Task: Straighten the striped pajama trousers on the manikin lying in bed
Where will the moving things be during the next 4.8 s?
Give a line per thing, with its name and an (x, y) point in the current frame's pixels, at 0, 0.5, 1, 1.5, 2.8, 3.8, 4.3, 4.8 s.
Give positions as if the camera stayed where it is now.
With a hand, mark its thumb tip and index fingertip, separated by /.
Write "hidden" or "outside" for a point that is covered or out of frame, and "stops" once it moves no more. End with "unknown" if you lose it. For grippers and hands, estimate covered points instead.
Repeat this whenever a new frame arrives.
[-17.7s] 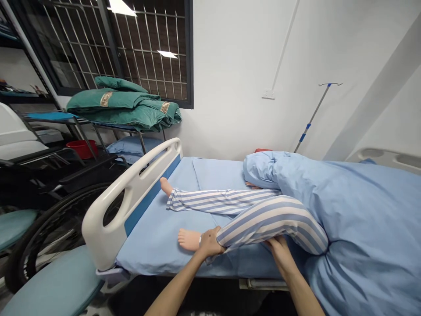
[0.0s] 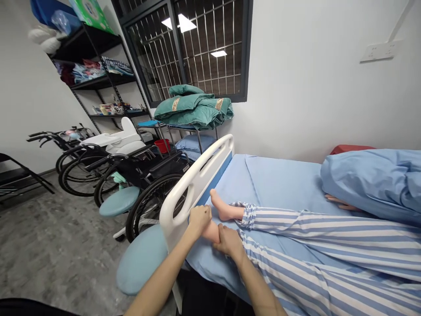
care manikin: (342, 262) (354, 271) (358, 277) (352, 272) (391, 305) (375, 292) (381, 292) (373, 288)
striped pajama trousers: (322, 279) (322, 279) (322, 279) (322, 279) (322, 279) (336, 296) stops
left hand: (209, 206)/(208, 212) (204, 208)/(205, 213) (204, 209)/(201, 211) (212, 206)/(208, 205) (200, 213)/(199, 213) (240, 216)/(246, 209) (227, 217)/(231, 202) (245, 207)/(243, 205)
right hand: (216, 245)/(218, 232) (215, 245)/(218, 231) (215, 248)/(218, 231) (215, 244)/(220, 230) (216, 243)/(216, 228) (250, 239)/(252, 239) stops

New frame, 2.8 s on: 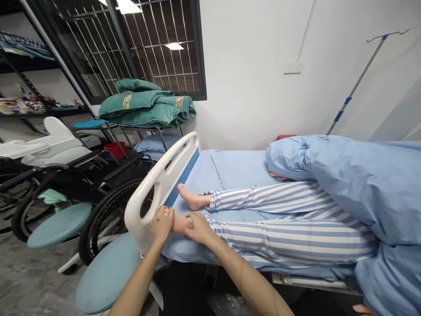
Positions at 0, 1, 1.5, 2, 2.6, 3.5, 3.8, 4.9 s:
care manikin: (289, 226) (288, 225) (288, 223) (287, 223) (280, 220) (278, 218) (276, 215) (265, 214)
striped pajama trousers: (276, 237) (273, 238) (273, 237) (274, 237) (269, 234) (271, 235) (268, 232) (267, 235)
left hand: (169, 209)/(167, 210) (207, 203)/(212, 197) (196, 207)/(198, 194) (211, 195)/(210, 195) (210, 197)/(210, 196) (211, 198)/(210, 197) (209, 197)/(211, 194) (181, 190)/(184, 183)
right hand: (186, 229)/(185, 218) (215, 218)/(217, 219) (216, 219)/(218, 219) (216, 218)/(219, 219) (208, 193)/(210, 196) stops

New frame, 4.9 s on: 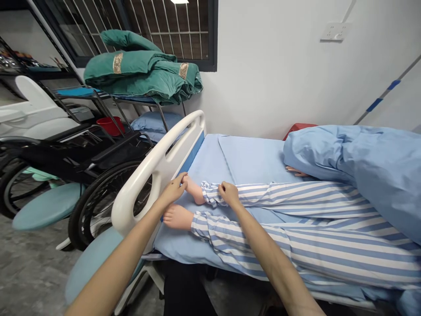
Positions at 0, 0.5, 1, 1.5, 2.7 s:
care manikin: (303, 228) (295, 226) (289, 223) (294, 227) (291, 225)
left hand: (186, 182)/(189, 173) (189, 189)/(185, 188) (194, 189)/(190, 194) (173, 205)/(177, 203) (194, 188)/(191, 192)
right hand: (221, 185)/(221, 191) (195, 203)/(196, 190) stops

